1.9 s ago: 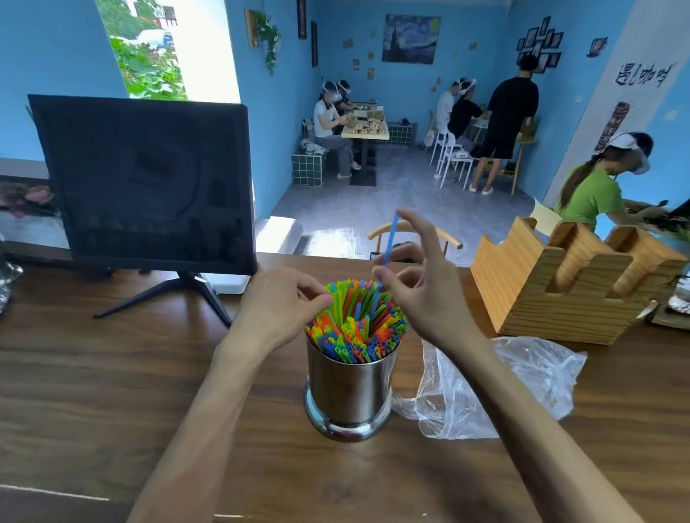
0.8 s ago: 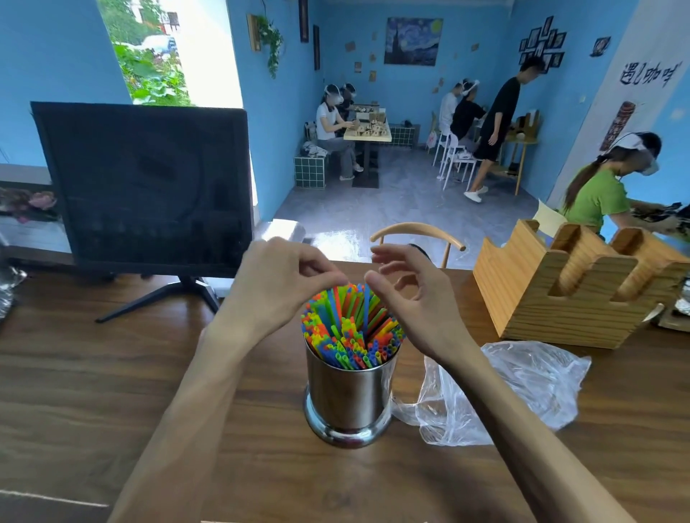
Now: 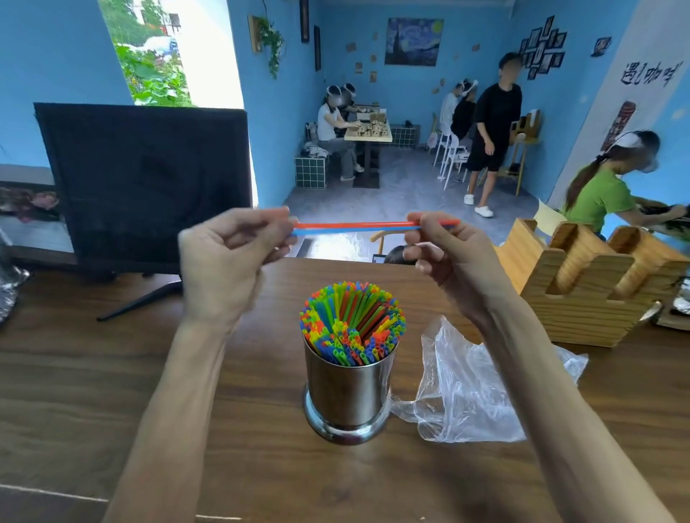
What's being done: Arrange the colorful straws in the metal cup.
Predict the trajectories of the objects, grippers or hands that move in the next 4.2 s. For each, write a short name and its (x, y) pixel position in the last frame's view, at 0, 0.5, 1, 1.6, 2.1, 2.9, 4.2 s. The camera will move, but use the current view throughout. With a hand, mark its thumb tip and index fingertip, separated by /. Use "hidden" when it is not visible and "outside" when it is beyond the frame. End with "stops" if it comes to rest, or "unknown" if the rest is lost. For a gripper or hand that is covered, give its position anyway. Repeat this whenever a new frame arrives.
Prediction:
red and blue straw pair: (361, 228) (382, 265) hidden hidden hidden hidden hidden
yellow, blue and green straws: hidden hidden hidden (353, 318) (330, 241) (385, 253) hidden
left hand: (289, 223)/(284, 215) (353, 313)/(353, 305) (372, 352)/(370, 343) (337, 285)/(341, 270) (275, 188)/(270, 170) (331, 308)/(324, 295) (364, 314)/(370, 295)
right hand: (426, 217)/(409, 219) (385, 236)/(384, 216) (352, 287)/(352, 301) (356, 298)/(341, 291) (364, 287)/(355, 292) (420, 209)/(404, 217) (376, 280)/(353, 288)

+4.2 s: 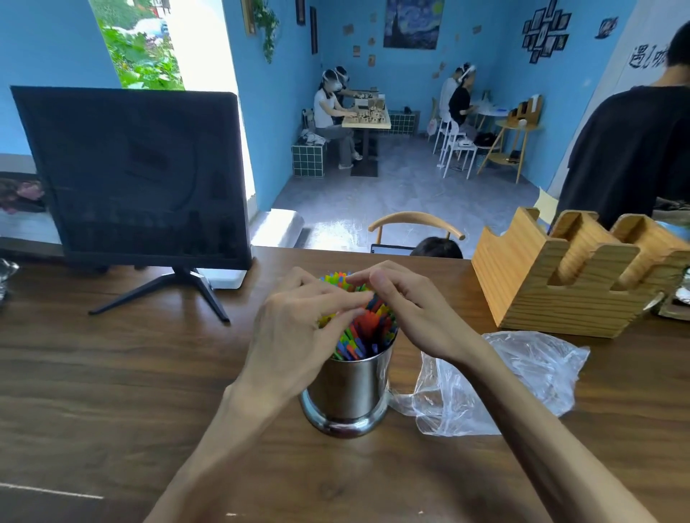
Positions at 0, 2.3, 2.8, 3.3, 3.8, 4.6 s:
red straw: hidden (299, 206) (290, 221) (339, 251) (350, 291) (357, 311)
red straw: hidden (308, 206) (367, 177) (389, 236) (358, 292) (369, 311)
left hand: (360, 308)/(366, 289) (228, 162)/(211, 153) (205, 168)/(198, 155) (331, 161)/(323, 149) (355, 238)/(346, 230) (368, 353)/(375, 323)
right hand: (373, 273)/(349, 281) (384, 245)/(372, 245) (453, 188)/(451, 179) (391, 168)/(391, 146) (344, 260)/(354, 225) (388, 293)/(375, 273)

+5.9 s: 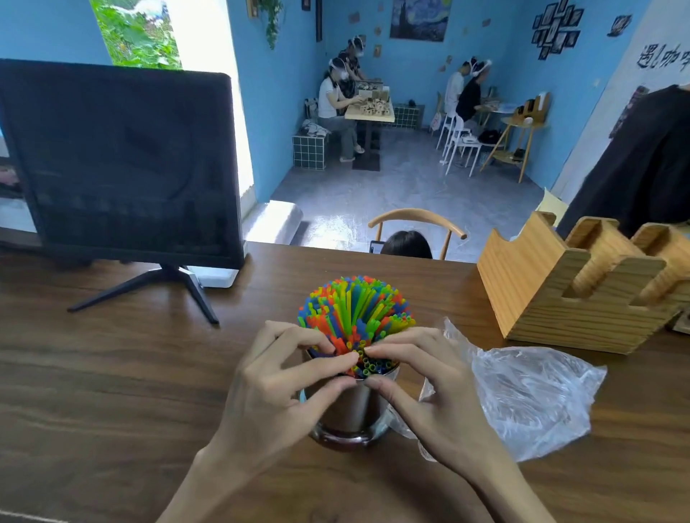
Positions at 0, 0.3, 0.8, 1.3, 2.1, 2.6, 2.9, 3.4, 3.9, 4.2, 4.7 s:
bundle of colorful straws: (356, 320) (359, 311) (357, 309) (338, 316) (330, 326) stops
red straw: hidden hidden hidden hidden hidden (339, 240) (331, 168) (381, 235) (368, 225) (374, 206) (288, 172)
red straw: hidden hidden hidden hidden hidden (349, 236) (341, 163) (387, 229) (370, 220) (387, 201) (430, 187)
left hand: (350, 369)/(348, 346) (352, 345)/(354, 313) (363, 353)/(337, 241) (345, 303)/(344, 248) (349, 281)/(347, 280) (351, 171)/(357, 167) (299, 98)/(295, 73) (304, 279)/(309, 266) (306, 280)/(304, 252) (241, 201)/(231, 192) (210, 189)/(206, 179)
right hand: (369, 374)/(368, 348) (369, 350)/(373, 320) (355, 366)/(394, 250) (342, 332)/(367, 262) (351, 328)/(365, 264) (348, 252)/(337, 234) (364, 226)/(348, 217) (442, 192)/(443, 186) (414, 179)/(440, 163) (441, 168)/(456, 159) (485, 178)/(497, 176)

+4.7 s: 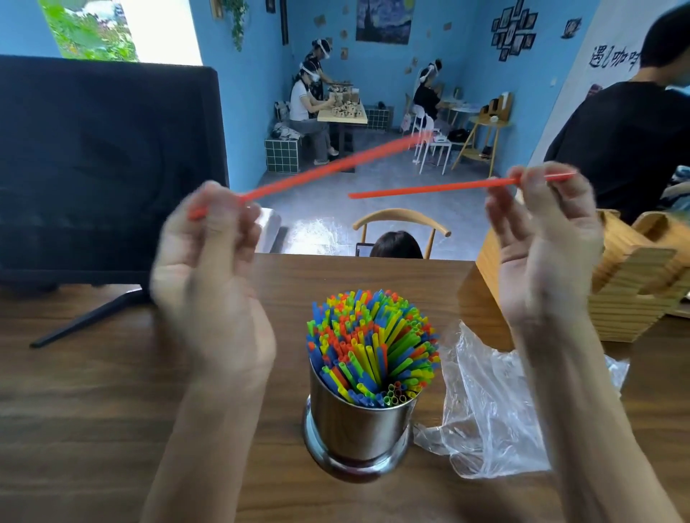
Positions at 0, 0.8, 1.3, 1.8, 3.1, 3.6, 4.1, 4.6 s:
red straw: (313, 174) (384, 261) (373, 318) (362, 329) (362, 329) (362, 329) hidden hidden
red straw: (461, 185) (391, 262) (380, 318) (368, 329) (368, 329) (368, 329) hidden hidden
left hand: (223, 198)/(215, 186) (387, 183)/(391, 140) (386, 289)/(388, 277) (346, 370)/(357, 348) (373, 398)/(362, 377) (370, 412)/(365, 370) (354, 394)/(350, 379) (362, 391)/(357, 378)
right hand: (528, 173)/(540, 170) (378, 213)/(393, 168) (369, 303)/(379, 281) (376, 312)/(377, 289) (389, 311)/(384, 303) (391, 310)/(389, 301) (357, 397)/(353, 380) (374, 385)/(372, 376)

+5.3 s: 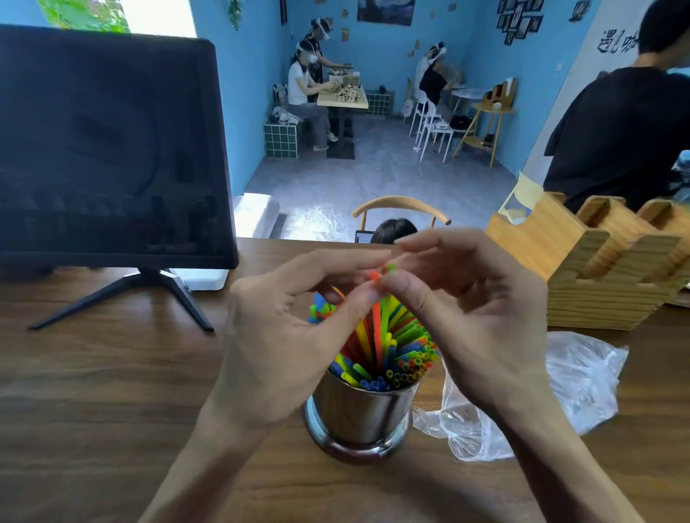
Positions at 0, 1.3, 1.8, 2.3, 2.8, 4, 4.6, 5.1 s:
green and red straw pair: (381, 315) (449, 239) (458, 267) hidden hidden hidden hidden hidden
yellow straw: hidden hidden hidden hidden (468, 238) (395, 334) (395, 334) hidden
red straw: hidden hidden hidden hidden hidden (388, 246) (485, 212) (385, 343)
left hand: (380, 285)/(380, 252) (322, 287)/(325, 276) (338, 285)/(333, 274) (421, 280)/(420, 263) (410, 229)/(390, 227) (404, 189)/(407, 197) (368, 281)/(368, 258) (379, 262)/(392, 257)
right hand: (383, 281)/(403, 251) (517, 203)/(519, 217) (469, 218)/(514, 166) (457, 272)/(433, 290) (500, 233)/(417, 244) (407, 235)/(391, 214) (546, 173)/(535, 171) (377, 323)/(381, 323)

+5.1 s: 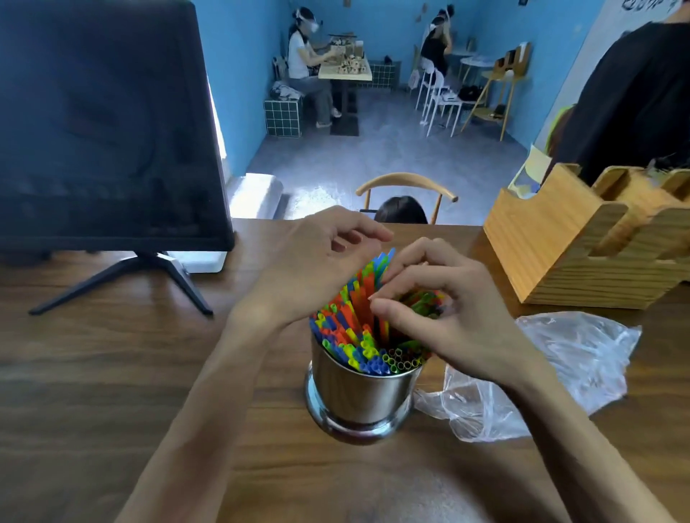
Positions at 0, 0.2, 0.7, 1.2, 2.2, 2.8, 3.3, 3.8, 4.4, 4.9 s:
blue straw: hidden hidden hidden (380, 246) (411, 243) (388, 312) stops
red and yellow straws: hidden hidden hidden hidden hidden hidden hidden (381, 228) (395, 200) (393, 199)
left hand: (376, 241)/(390, 235) (388, 242)/(400, 240) (398, 248)/(394, 258) (390, 207)/(402, 200) (383, 260)/(394, 257) (402, 251)/(394, 261) (401, 246)/(398, 251) (409, 170)/(418, 140) (371, 135)/(357, 99) (371, 151)/(358, 100)
right hand: (373, 306)/(378, 306) (404, 267)/(396, 265) (407, 248)/(397, 268) (389, 258)/(385, 256) (398, 234)/(422, 171) (448, 232)/(435, 239) (409, 235)/(386, 239) (375, 250)/(367, 239) (394, 211)/(392, 192) (388, 212)/(400, 185)

